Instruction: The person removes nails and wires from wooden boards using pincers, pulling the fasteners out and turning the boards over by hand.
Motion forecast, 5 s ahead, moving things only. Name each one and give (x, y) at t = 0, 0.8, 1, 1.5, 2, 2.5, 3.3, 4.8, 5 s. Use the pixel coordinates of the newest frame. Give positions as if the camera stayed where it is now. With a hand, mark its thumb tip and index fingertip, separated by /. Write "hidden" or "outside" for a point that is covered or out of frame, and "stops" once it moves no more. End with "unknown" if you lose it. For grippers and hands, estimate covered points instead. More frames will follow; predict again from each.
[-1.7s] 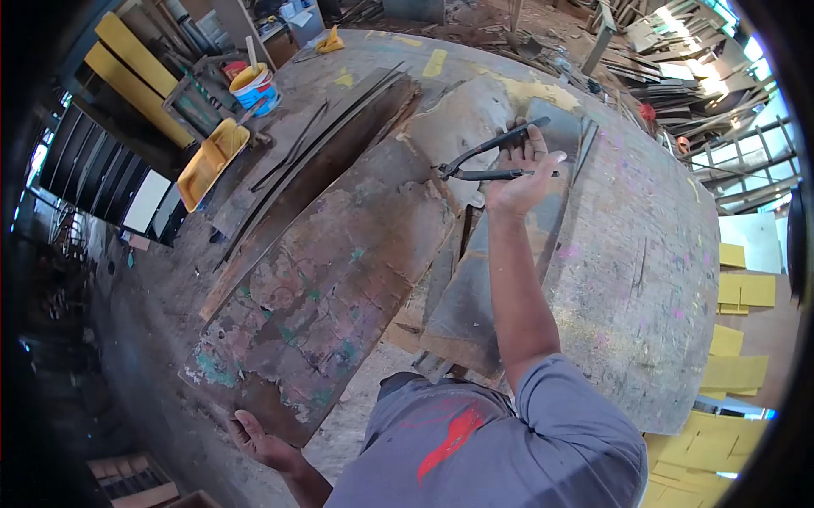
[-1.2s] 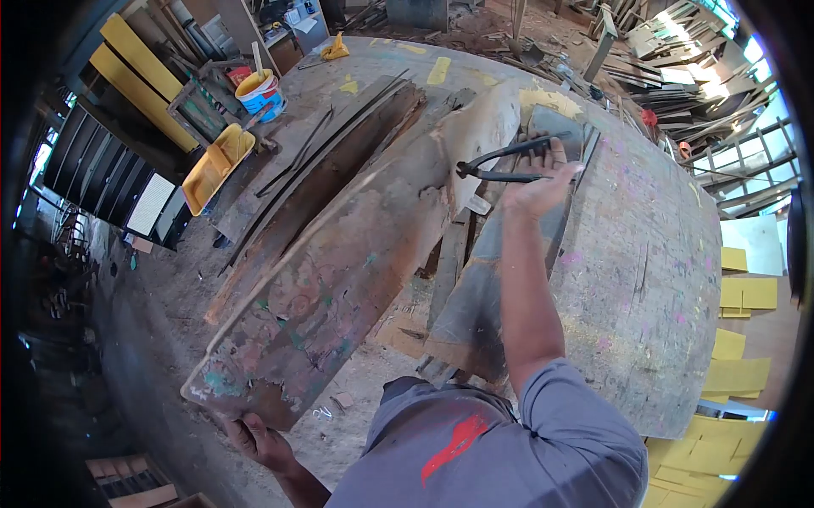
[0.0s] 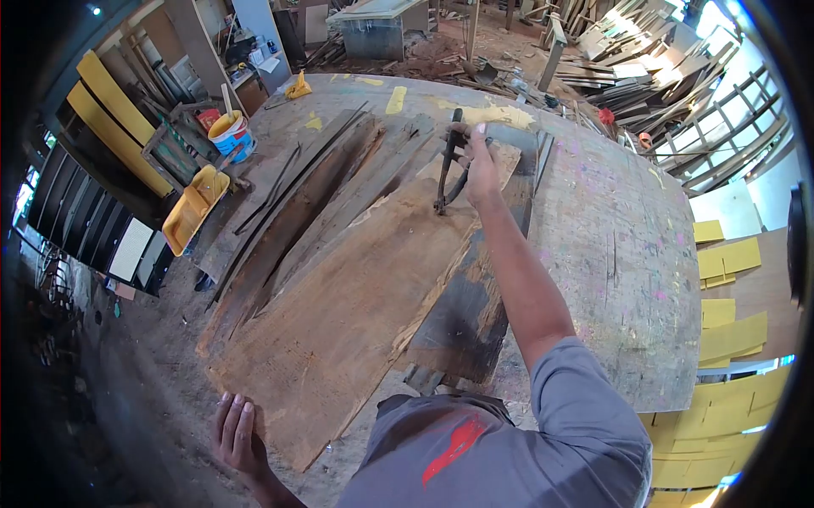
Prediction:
black metal pincers: (452, 171) (521, 251) (502, 289) (519, 288) (559, 373) (513, 445) (445, 443) (442, 451) (445, 451)
wide worn plywood board: (362, 286) (367, 276) (375, 279) (438, 284) (486, 286) (488, 295) (458, 277) (473, 277) (465, 279)
left hand: (251, 414)/(246, 406) (250, 397)/(248, 395) (266, 399)/(266, 401) (363, 436)/(369, 426) (447, 446)/(475, 428) (442, 435)/(456, 418) (363, 399)/(368, 388) (399, 408)/(404, 382) (383, 394)/(389, 382)
right hand: (480, 125)/(455, 127) (575, 234)/(546, 230) (536, 238)/(513, 246) (496, 281)/(491, 280) (557, 338)/(554, 344) (502, 422)/(500, 424) (429, 416)/(431, 420) (441, 425)/(436, 424) (442, 423)/(435, 421)

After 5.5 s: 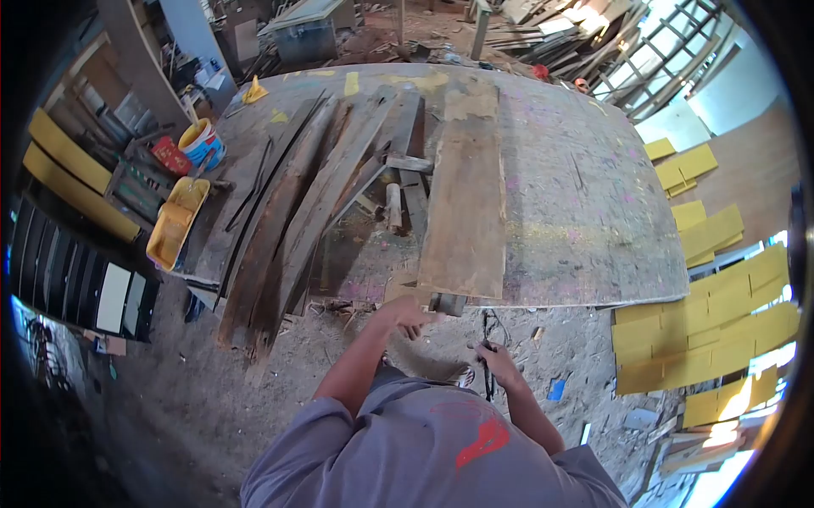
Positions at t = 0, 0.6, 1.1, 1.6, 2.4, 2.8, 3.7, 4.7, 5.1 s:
black metal pincers: (488, 370) (467, 359) (455, 353) (448, 343) (477, 261) (464, 251) (465, 240) (485, 236) (417, 242)
wide worn plywood board: (467, 188) (467, 188) (467, 188) (467, 188) (467, 188) (467, 188) (472, 183) (476, 179) (442, 184)
long narrow plank with attached wood block: (323, 193) (316, 199) (306, 214) (300, 239) (304, 230) (302, 224) (330, 212) (344, 205) (349, 201)
left hand: (442, 316)/(424, 326) (288, 309)/(272, 281) (268, 352)/(259, 329) (306, 366)/(304, 350) (300, 345)/(296, 340) (298, 343)/(296, 337) (320, 330)/(311, 328) stops
right hand: (476, 345)/(470, 348) (442, 339)/(445, 345) (428, 337)/(430, 337) (423, 327)/(422, 328) (526, 232)/(502, 236) (484, 228)/(488, 226) (496, 260)/(500, 262) (516, 245)/(521, 247) (457, 271)/(466, 276)

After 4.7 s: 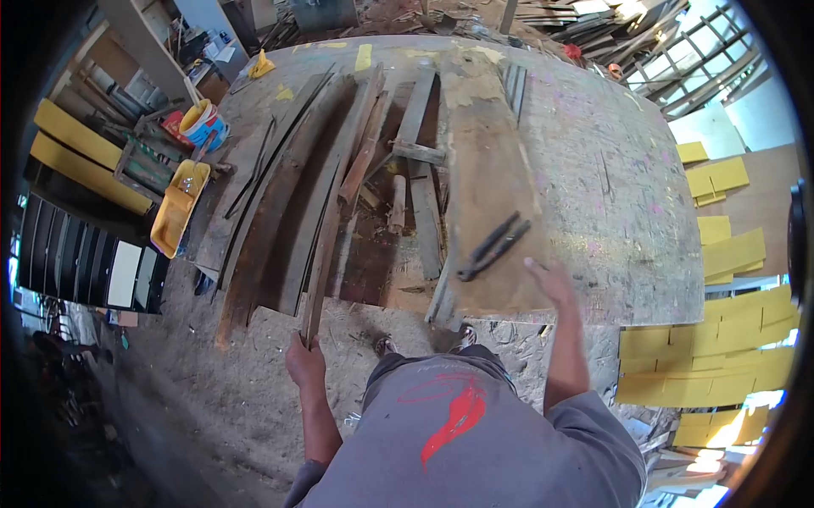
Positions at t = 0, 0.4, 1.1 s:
black metal pincers: (493, 248) (416, 250) (412, 251)
wide worn plywood board: (490, 180) (451, 185) (440, 186)
right hand: (527, 262)/(533, 261) (456, 288)/(467, 291) (472, 263)/(469, 269)

